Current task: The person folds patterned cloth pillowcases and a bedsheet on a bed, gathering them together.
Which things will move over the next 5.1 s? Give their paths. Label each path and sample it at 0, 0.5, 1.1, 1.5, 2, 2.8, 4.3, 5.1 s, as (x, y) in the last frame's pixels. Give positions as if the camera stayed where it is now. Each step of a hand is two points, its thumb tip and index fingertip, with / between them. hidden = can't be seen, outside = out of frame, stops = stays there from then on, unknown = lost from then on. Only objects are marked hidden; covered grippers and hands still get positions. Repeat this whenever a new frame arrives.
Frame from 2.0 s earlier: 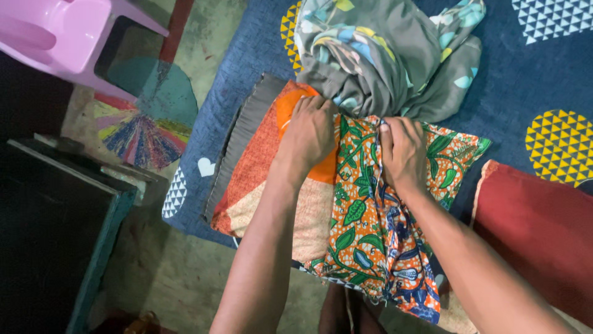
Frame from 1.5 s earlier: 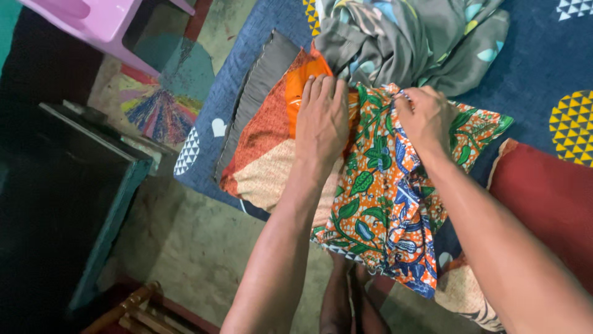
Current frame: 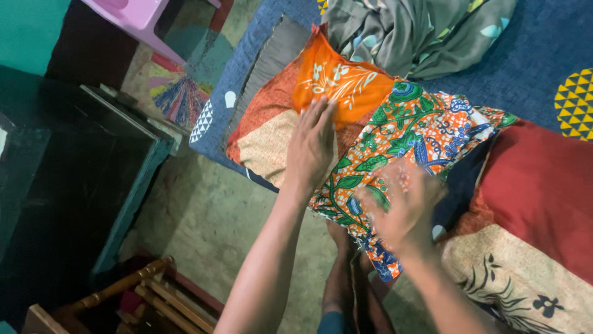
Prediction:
orange and green leaf-print pillowcase: (403, 158) (379, 171) (381, 171) (392, 182) (403, 169) (399, 166) (402, 158) (414, 153)
left hand: (329, 125)/(332, 99) (268, 207)/(274, 186) (269, 186)/(275, 176) (270, 179)/(272, 167) (283, 175)/(289, 162) (381, 76)/(382, 56) (359, 53)/(361, 41) (298, 179)/(302, 159)
right hand: (360, 194)/(378, 176) (339, 251)/(331, 237) (350, 266)/(337, 246) (395, 288)/(377, 264) (394, 258)/(396, 237) (440, 86)/(434, 80) (464, 112)/(462, 99) (378, 230)/(367, 211)

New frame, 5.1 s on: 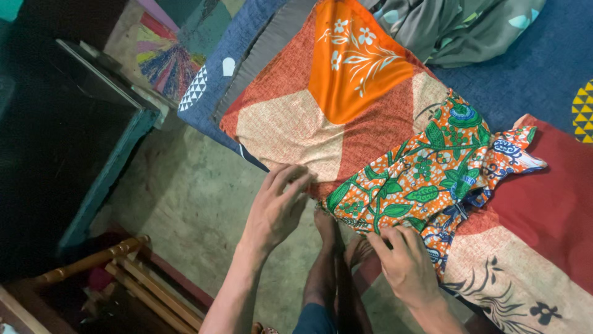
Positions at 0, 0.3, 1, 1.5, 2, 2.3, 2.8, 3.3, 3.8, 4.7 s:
orange and green leaf-print pillowcase: (428, 176) (425, 178) (431, 192) (445, 181) (433, 178) (435, 179) (436, 180) (429, 170) (422, 182) (415, 176)
left hand: (304, 193)/(310, 175) (307, 194)/(311, 177) (301, 190)/(301, 185) (344, 185)/(343, 161) (448, 84)/(457, 50) (442, 88)/(449, 76) (435, 85)/(443, 76) (425, 74)/(431, 68) (423, 73)/(427, 66) (412, 76)/(417, 68)
right hand: (382, 252)/(372, 232) (390, 260)/(378, 240) (429, 280)/(426, 267) (415, 247)/(426, 230) (481, 105)/(485, 81) (486, 108)/(486, 89) (490, 115)/(484, 94) (494, 128)/(487, 112) (477, 163)/(471, 162) (392, 187)/(424, 173)

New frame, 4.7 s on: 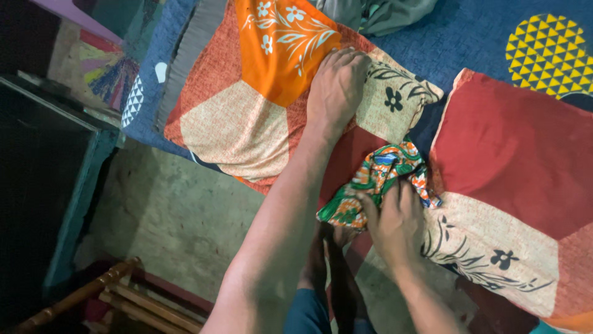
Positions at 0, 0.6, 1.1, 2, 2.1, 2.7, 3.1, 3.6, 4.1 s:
orange and green leaf-print pillowcase: (382, 178) (383, 198) (374, 209) outside outside hidden outside outside outside
left hand: (362, 70)/(366, 60) (321, 213)/(308, 205) (334, 221)/(315, 212) (405, 257)/(413, 274) (426, 271)/(414, 299) outside outside outside outside
right hand: (360, 195)/(391, 174) (378, 204)/(401, 181) (387, 206)/(393, 202) (495, 293)/(445, 276) outside/(471, 302) unknown

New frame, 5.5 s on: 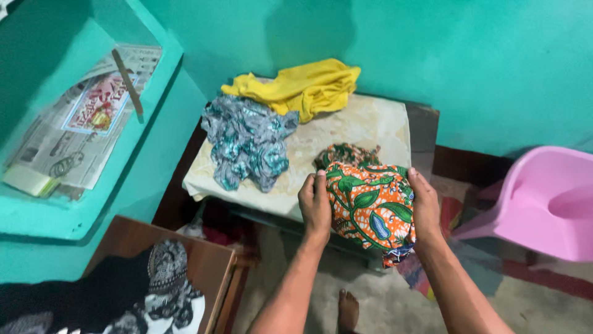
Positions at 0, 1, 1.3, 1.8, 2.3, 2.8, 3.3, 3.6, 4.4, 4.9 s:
orange and green leaf-print pillowcase: (369, 206) (351, 159) (365, 152) (365, 152) (365, 152) (365, 152) (365, 152) (365, 152) hidden hidden
left hand: (320, 172)/(324, 189) (333, 160)/(331, 162) (352, 187)/(348, 180) (402, 241)/(397, 227) outside outside outside outside outside outside
right hand: (413, 170)/(397, 171) (438, 175)/(418, 173) (491, 221)/(463, 207) outside/(533, 322) outside outside outside outside outside outside

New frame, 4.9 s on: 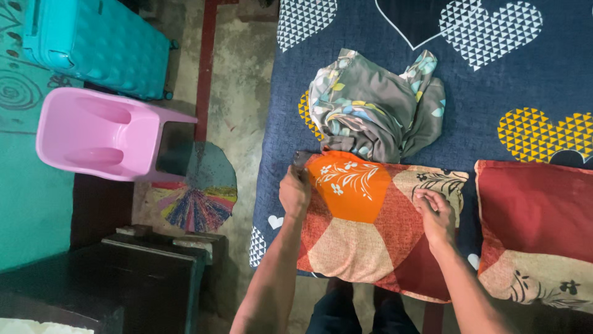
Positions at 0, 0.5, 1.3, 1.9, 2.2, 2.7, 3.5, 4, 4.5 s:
grey floral pillowcase: (359, 125) (358, 125) (371, 139) (400, 156) (403, 144) (419, 150) (423, 150) (406, 149) (409, 143)
left hand: (304, 170)/(300, 173) (337, 142)/(335, 131) (360, 177)/(359, 171) (378, 176)/(374, 145) (359, 147)/(359, 148) (355, 185)/(345, 171) (321, 166)/(317, 164) (307, 144)/(300, 143) (317, 158)/(317, 143)
right hand: (419, 197)/(417, 193) (392, 218)/(397, 201) (360, 182)/(364, 167) (413, 139)/(400, 142) (417, 152)/(429, 135) (509, 136)/(481, 115) outside (528, 156)/(527, 147) (559, 133)/(542, 144)

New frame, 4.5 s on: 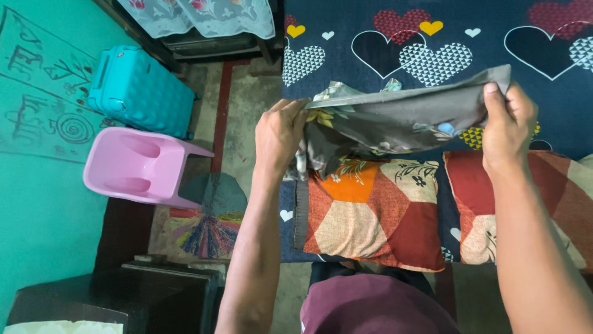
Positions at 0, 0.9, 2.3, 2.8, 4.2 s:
grey floral pillowcase: (389, 122) (384, 126) (411, 112) (402, 115) (392, 156)
left hand: (306, 110)/(307, 101) (301, 97)/(295, 108) (255, 112)/(249, 112) (265, 118)/(266, 114) (325, 195)/(326, 187)
right hand: (490, 88)/(482, 99) (479, 96)/(479, 98) (573, 81)/(580, 78) (538, 110)/(544, 115) (503, 179)/(513, 185)

